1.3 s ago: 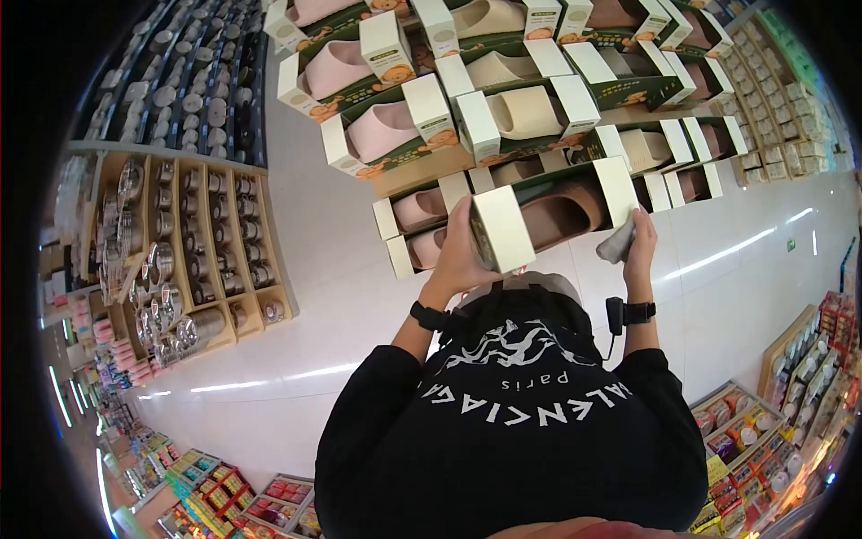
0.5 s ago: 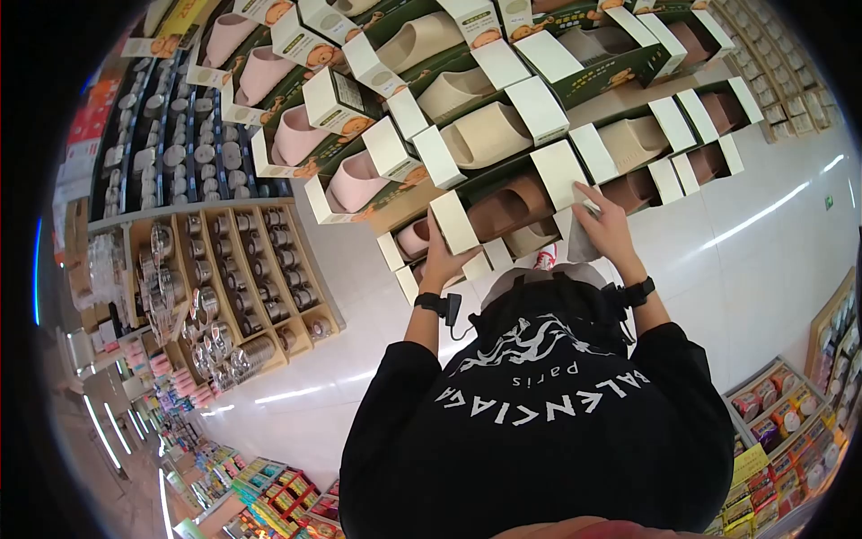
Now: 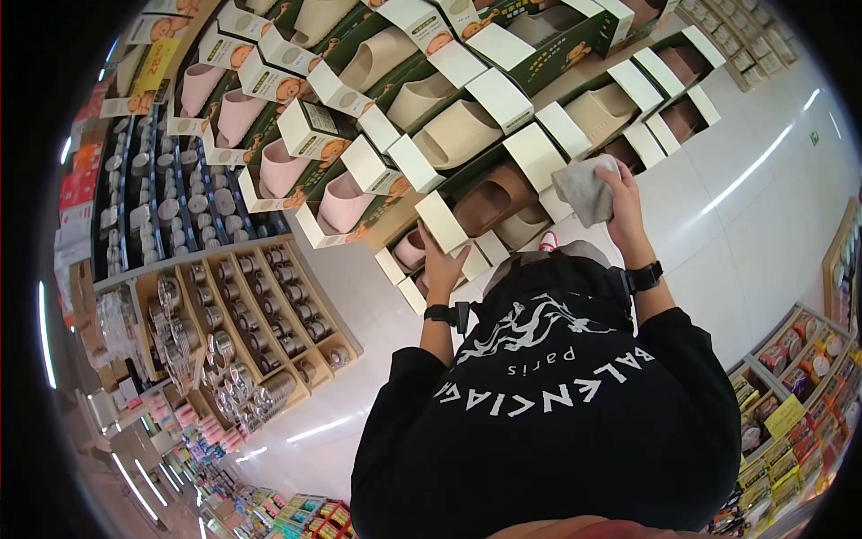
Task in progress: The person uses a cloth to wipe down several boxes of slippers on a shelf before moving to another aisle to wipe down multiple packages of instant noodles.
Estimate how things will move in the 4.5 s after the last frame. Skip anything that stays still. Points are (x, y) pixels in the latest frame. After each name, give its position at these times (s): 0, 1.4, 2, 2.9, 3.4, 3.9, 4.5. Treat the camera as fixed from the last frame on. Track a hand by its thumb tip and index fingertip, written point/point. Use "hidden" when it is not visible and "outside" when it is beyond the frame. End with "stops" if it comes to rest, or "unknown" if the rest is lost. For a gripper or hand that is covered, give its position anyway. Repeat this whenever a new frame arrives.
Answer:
grey cleaning cloth: (585, 189) (541, 361) (660, 376) (671, 355) (667, 354) (695, 365) (684, 376)
left hand: (469, 246)/(420, 220) (531, 379)/(531, 376) (637, 388)/(644, 363) (652, 353)/(665, 344) (641, 339)/(647, 338) (678, 366)/(677, 369) (686, 381)/(688, 362)
right hand: (601, 170)/(601, 159) (597, 356)/(582, 330) (665, 387)/(671, 376) (681, 374)/(687, 370) (693, 358)/(696, 336) (681, 390)/(700, 376) (694, 385)/(705, 364)

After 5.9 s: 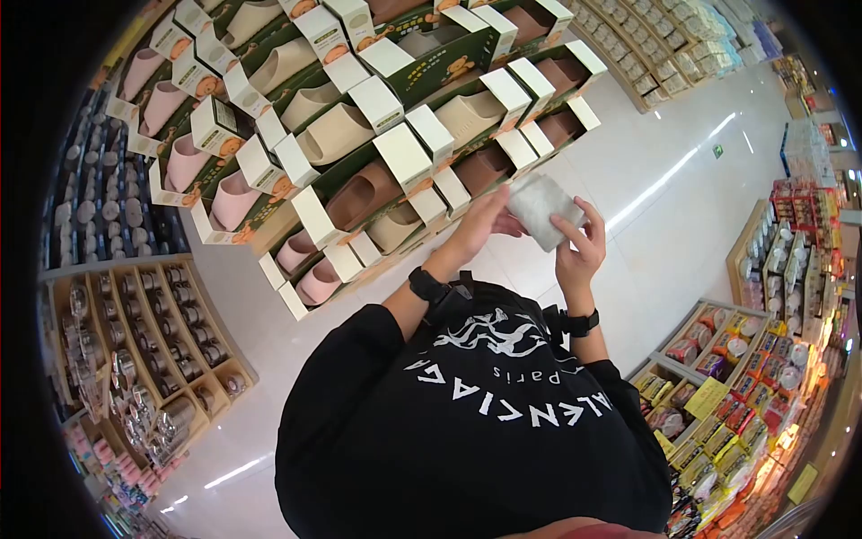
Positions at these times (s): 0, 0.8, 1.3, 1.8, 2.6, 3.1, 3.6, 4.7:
grey cleaning cloth: (544, 212) (467, 143) (527, 125) (533, 107) (534, 93) (534, 79) (558, 105) (551, 105)
box of beige slippers: (467, 117) (467, 117) (467, 117) (463, 123) (480, 124) (481, 123) (487, 125) (435, 162)
left hand: (518, 205)/(521, 200) (458, 157)/(451, 152) (450, 147)/(421, 110) (452, 156)/(420, 106) (493, 148)/(442, 110) (491, 159)/(428, 129) (510, 144)/(447, 112) (360, 225)/(338, 193)
right hand: (565, 234)/(555, 217) (476, 146)/(477, 134) (528, 108)/(525, 100) (524, 110)/(497, 72) (534, 100)/(498, 66) (540, 94)/(514, 62) (548, 94)/(541, 71) (558, 128)/(546, 93)

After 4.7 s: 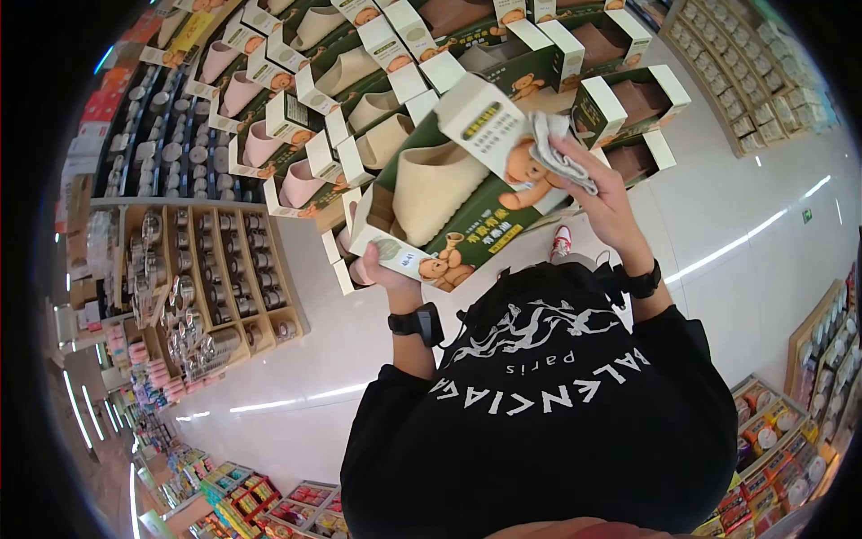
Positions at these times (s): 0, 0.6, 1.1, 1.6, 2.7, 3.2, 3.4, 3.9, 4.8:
grey cleaning cloth: (559, 152) (558, 196) (470, 205) (448, 216) (588, 108) (531, 162) (599, 115) (531, 162) (521, 156)
box of beige slippers: (455, 193) (451, 249) (442, 183) (467, 145) (482, 166) (461, 151) (485, 151) (459, 125) (511, 201)
left hand: (368, 245)/(363, 209) (384, 274)/(367, 229) (369, 229)/(373, 210) (392, 201)/(388, 187) (389, 204)/(413, 189) (385, 211)/(427, 192) (396, 210)/(426, 194) (395, 211)/(376, 184) (522, 249)/(472, 185)
right hand: (564, 179)/(555, 138) (551, 212)/(555, 174) (515, 227)/(468, 216) (492, 234)/(452, 229) (563, 142)/(579, 108) (541, 196)/(519, 183) (582, 146)/(594, 111) (548, 197)/(525, 175) (541, 185)/(527, 150)

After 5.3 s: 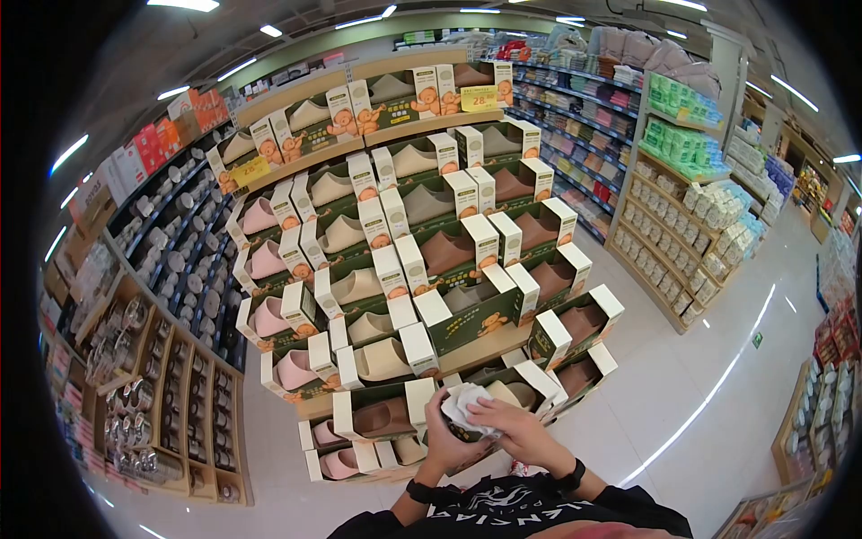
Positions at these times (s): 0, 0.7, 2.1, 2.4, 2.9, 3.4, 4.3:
grey cleaning cloth: (467, 408) (536, 382) hidden (572, 422) (568, 428) (556, 398) (542, 385)
box of beige slippers: (505, 399) (499, 412) (522, 414) (510, 415) (515, 413) (513, 387) (496, 367)
left hand: (491, 437)/(445, 391) (489, 451)/(459, 413) (470, 449)/(451, 401) (478, 445)/(454, 408) (505, 432)/(492, 403) (496, 420)/(484, 387) (481, 386)/(458, 367)
right hand: (493, 434)/(471, 418) (549, 402)/(537, 385) (587, 396)/(578, 388) (586, 407)/(579, 402) (558, 398)/(560, 391) (546, 375)/(554, 358) (534, 370)/(541, 354)

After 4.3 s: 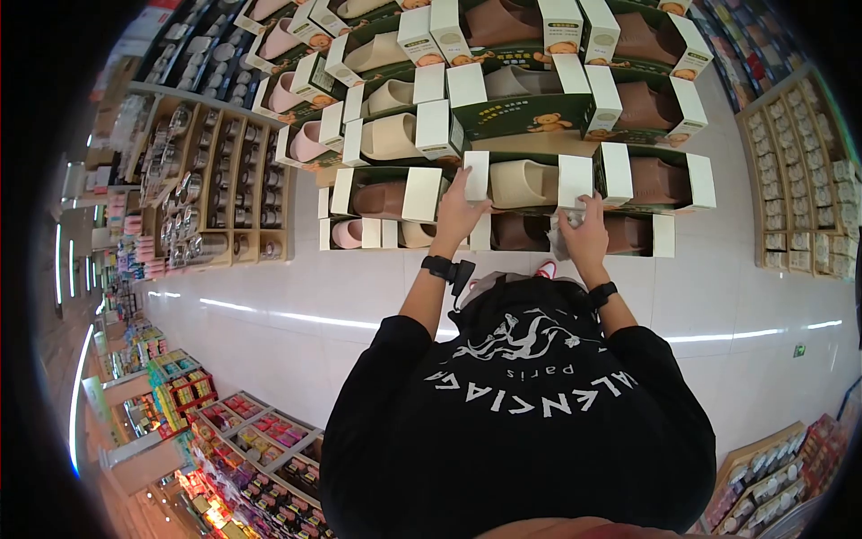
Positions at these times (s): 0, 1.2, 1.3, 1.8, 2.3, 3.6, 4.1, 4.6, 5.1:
grey cleaning cloth: (563, 236) (565, 261) (561, 263) (523, 297) (525, 354) (666, 358) (714, 258) (720, 163) (709, 179)
left hand: (489, 202)/(470, 169) (465, 250)/(444, 228) (469, 270)/(460, 242) (448, 297)/(444, 264) (478, 339)/(485, 308) (660, 352)/(667, 327) (642, 205)/(620, 169) (646, 194)/(626, 161) (647, 184)/(612, 158)
right hand: (562, 212)/(583, 197) (568, 238)/(583, 220) (561, 237)/(573, 216) (523, 274)/(541, 251) (525, 348)/(538, 326) (668, 363)/(670, 348) (718, 262)/(719, 259) (724, 181)/(727, 160) (714, 197)/(711, 174)

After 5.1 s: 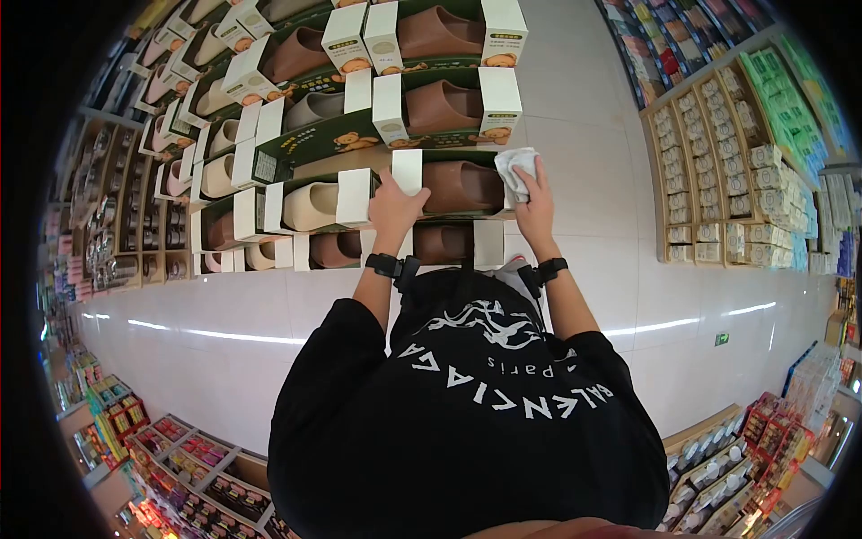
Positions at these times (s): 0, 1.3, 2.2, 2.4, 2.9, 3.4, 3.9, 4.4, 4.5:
grey cleaning cloth: (515, 174) hidden hidden (657, 263) (480, 260) (478, 241) (581, 183) (579, 226) (630, 231)
box of brown slippers: (458, 185) (505, 203) (511, 229) (505, 227) (480, 170) (471, 158) (451, 160) (464, 177) (479, 183)
left hand: (425, 193)/(388, 171) (445, 229)/(388, 159) (408, 287)/(366, 170) (413, 285)/(361, 171) (365, 222)/(359, 181) (338, 195)/(361, 179) (340, 195)/(365, 179) (416, 196)/(419, 157) (443, 214)/(433, 157)
right hand: (523, 194)/(515, 168) (584, 247)/(572, 235) (624, 266)/(619, 245) (662, 286)/(663, 254) (479, 280)/(475, 259) (476, 260)/(477, 237) (562, 210)/(592, 179) (548, 246)/(575, 225) (585, 247)/(633, 233)

